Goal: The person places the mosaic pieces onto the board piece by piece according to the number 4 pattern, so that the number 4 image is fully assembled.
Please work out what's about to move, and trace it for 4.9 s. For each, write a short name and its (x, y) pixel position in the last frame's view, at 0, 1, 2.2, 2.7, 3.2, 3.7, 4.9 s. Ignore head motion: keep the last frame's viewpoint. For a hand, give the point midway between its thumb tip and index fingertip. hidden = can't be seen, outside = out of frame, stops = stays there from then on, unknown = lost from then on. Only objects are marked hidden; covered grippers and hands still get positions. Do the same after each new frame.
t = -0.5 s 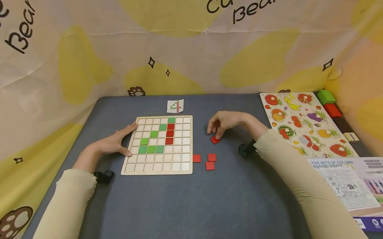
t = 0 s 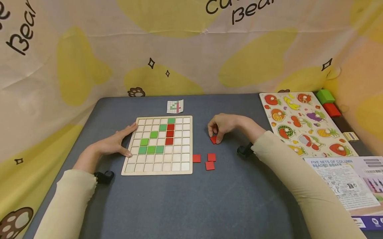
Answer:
red square mosaic tile: (214, 139) (169, 145) (168, 149) stops
red square mosaic tile: (196, 158) (196, 158) (196, 158) (197, 156) (179, 149) (167, 158) (168, 157)
right hand: (212, 140) (167, 143) (195, 156) (196, 156) (179, 147) (166, 155) (211, 158)

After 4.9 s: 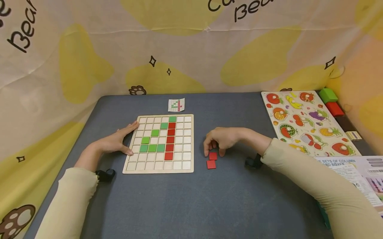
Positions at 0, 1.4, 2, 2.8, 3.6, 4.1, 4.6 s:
red square mosaic tile: (213, 156) (170, 161) (167, 165) stops
red square mosaic tile: (211, 164) (211, 164) (211, 164) (211, 164) (209, 160) (184, 142) (178, 146)
right hand: (213, 157) (168, 158) (167, 163) (207, 162) (208, 162) (182, 141) (176, 143)

